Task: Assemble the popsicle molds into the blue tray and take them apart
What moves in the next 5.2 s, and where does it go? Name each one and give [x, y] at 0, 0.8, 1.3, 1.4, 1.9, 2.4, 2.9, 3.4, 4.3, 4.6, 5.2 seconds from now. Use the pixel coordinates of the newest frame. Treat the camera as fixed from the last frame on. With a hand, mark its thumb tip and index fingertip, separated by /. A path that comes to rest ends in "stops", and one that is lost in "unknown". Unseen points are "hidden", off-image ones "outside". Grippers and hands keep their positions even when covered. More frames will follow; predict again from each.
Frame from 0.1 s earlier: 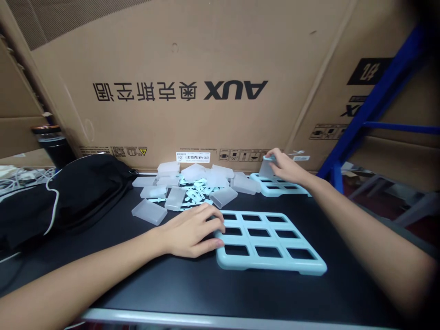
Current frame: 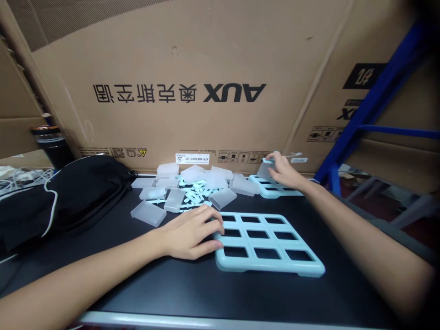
translucent popsicle cup: [244, 186] [244, 186] [244, 186] [244, 186] [244, 186] [247, 185] [236, 191] [232, 192] [219, 200] [216, 200] [225, 199]
left hand: [222, 247]/[222, 237] [221, 247]/[222, 236] [221, 248]/[223, 238] [221, 251]/[223, 241] [205, 216]/[205, 217] [207, 217]/[203, 210] [207, 219]/[213, 211] [207, 223]/[216, 219] [208, 218]/[208, 215] [209, 213]/[206, 208] [203, 213]/[202, 212]
right hand: [269, 170]/[267, 161] [264, 173]/[261, 166] [256, 178]/[259, 162] [257, 177]/[261, 160] [240, 192]/[239, 182] [249, 185]/[247, 177] [237, 202]/[229, 196] [238, 200]/[231, 187] [227, 204]/[216, 195] [221, 209]/[213, 199] [230, 210]/[222, 197]

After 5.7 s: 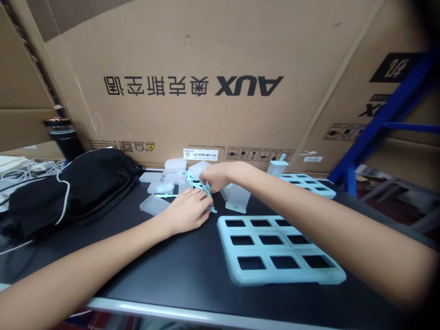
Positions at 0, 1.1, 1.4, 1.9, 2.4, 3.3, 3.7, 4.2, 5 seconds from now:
translucent popsicle cup: [237, 197] [237, 197] [237, 197] [234, 192] [260, 182] [243, 197] [243, 200] [323, 166] [294, 169]
light blue slotted lid: hidden [241, 169] [262, 198] [255, 195] [246, 192] [227, 194] [239, 187] [338, 152] [296, 162]
light blue popsicle stick: [212, 209] [215, 194] [218, 205] [218, 202] [228, 188] [223, 191] [234, 186] [347, 146] [300, 157]
left hand: [211, 209]/[210, 207] [207, 205]/[207, 208] [210, 215]/[212, 219] [215, 204]/[211, 206] [219, 197]/[211, 196] [219, 190]/[214, 188] [226, 197]/[222, 178] [228, 213]/[233, 214] [228, 225]/[234, 226]
right hand: [215, 190]/[208, 188] [249, 178]/[255, 174] [265, 196]/[270, 194] [240, 201]/[236, 188] [256, 186]/[254, 161] [240, 201]/[248, 189] [242, 194]/[230, 169] [322, 152]/[342, 150] [283, 174]/[299, 159]

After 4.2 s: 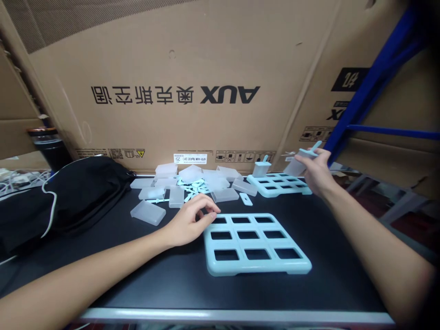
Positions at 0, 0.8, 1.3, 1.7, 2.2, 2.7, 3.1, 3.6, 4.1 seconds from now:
translucent popsicle cup: [297, 166] [275, 170] stops
translucent popsicle cup: [224, 194] [224, 194] [224, 194] [224, 194] [224, 194] [232, 197] [234, 198] [234, 198] [221, 194]
light blue slotted lid: [307, 154] [277, 163] [273, 162] [278, 164] stops
light blue slotted lid: [245, 199] [245, 199] [245, 199] [245, 199] [250, 200] [254, 201] [257, 201] [256, 202] hidden
light blue popsicle stick: [313, 148] [279, 159] stops
light blue popsicle stick: hidden hidden hidden hidden [207, 212] [211, 209] [207, 204] [206, 201] [204, 205]
left hand: [215, 214]/[219, 215] [215, 225]/[220, 226] [215, 226]/[220, 226] [202, 209]/[202, 209] [195, 208]/[194, 210] [197, 210]/[202, 210] [198, 213]/[201, 213] [205, 213]/[209, 209] [218, 217]/[206, 183]
right hand: [295, 154]/[312, 152] [267, 175]/[280, 161] [267, 174]/[281, 161] [251, 180]/[252, 181] [240, 198]/[240, 192] [238, 205]/[237, 192] [251, 203]/[249, 193] [248, 198]/[246, 189] [230, 213]/[223, 191]

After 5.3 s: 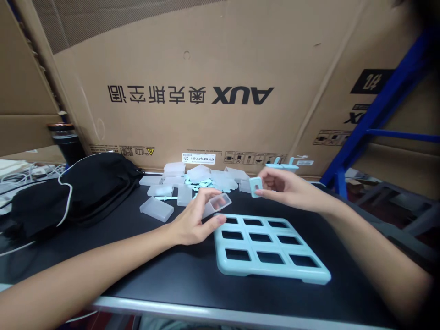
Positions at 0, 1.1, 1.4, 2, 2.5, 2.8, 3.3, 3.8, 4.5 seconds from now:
translucent popsicle cup: [217, 204] [213, 215] [213, 212] [210, 213] [200, 201] [203, 204] [211, 201] [225, 195] [227, 196]
light blue slotted lid: [256, 187] [218, 217] [218, 211] [216, 202] [200, 188] [208, 192] [213, 191] [257, 217] [269, 208]
light blue popsicle stick: [212, 204] [212, 204] [212, 204] [212, 204] [212, 204] [217, 196] [226, 181] [234, 167] [266, 193]
left hand: [224, 219]/[222, 196] [222, 236]/[226, 209] [215, 216]/[220, 204] [218, 207]/[218, 197] [207, 189]/[203, 188] [205, 193]/[205, 188] [215, 207]/[214, 195] [231, 201]/[225, 194] [232, 203]/[231, 186]
right hand: [257, 196]/[261, 189] [220, 211]/[231, 220] [220, 207]/[233, 223] [223, 212]/[229, 220] [226, 203]/[228, 208] [221, 207]/[218, 207] [230, 201]/[220, 199] [238, 184]/[238, 177] [275, 214]/[267, 205]

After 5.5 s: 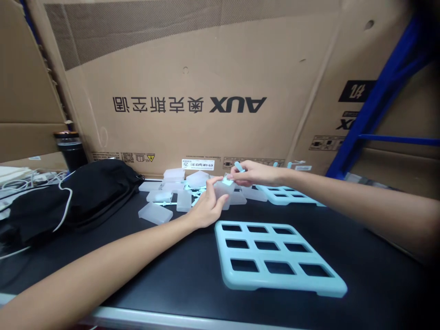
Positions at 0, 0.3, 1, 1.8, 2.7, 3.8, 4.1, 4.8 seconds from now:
translucent popsicle cup: [223, 193] [223, 198] [216, 209] [212, 212] [207, 206] [231, 208] [232, 209] [235, 209]
light blue slotted lid: [228, 182] [226, 188] [223, 197] [219, 195] [211, 195] [231, 198] [232, 199] [236, 197]
light blue popsicle stick: [239, 168] hidden hidden hidden hidden [234, 180] [235, 186] [241, 181]
left hand: [226, 196]/[222, 178] [225, 196]/[224, 185] [217, 187]/[219, 194] [213, 185]/[217, 193] [207, 183]/[209, 191] [235, 205]/[227, 200] [235, 210]/[234, 198] [238, 214]/[230, 199]
right hand: [228, 181]/[237, 183] [224, 186]/[236, 195] [221, 192]/[231, 204] [214, 200]/[221, 199] [206, 226]/[217, 193] [239, 208]/[239, 196] [237, 206]/[247, 197] [243, 204]/[251, 197]

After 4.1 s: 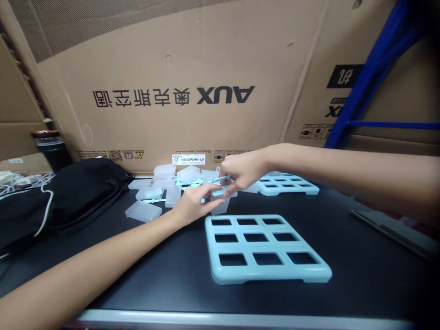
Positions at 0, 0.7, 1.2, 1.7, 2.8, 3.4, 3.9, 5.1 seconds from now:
light blue popsicle stick: [221, 179] [227, 174] [227, 177] [229, 172] [229, 174] [221, 161] [228, 182] hidden
left hand: [223, 203]/[221, 191] [226, 207]/[218, 192] [226, 207]/[218, 191] [226, 208]/[217, 193] [226, 204]/[231, 191] [225, 203]/[210, 192] [225, 204]/[206, 195] [222, 201]/[219, 201]
right hand: [223, 199]/[235, 189] [228, 197]/[239, 190] [228, 198]/[235, 188] [228, 195]/[232, 184] [229, 198]/[234, 187] [216, 169]/[216, 175] [232, 197]/[220, 182] unknown

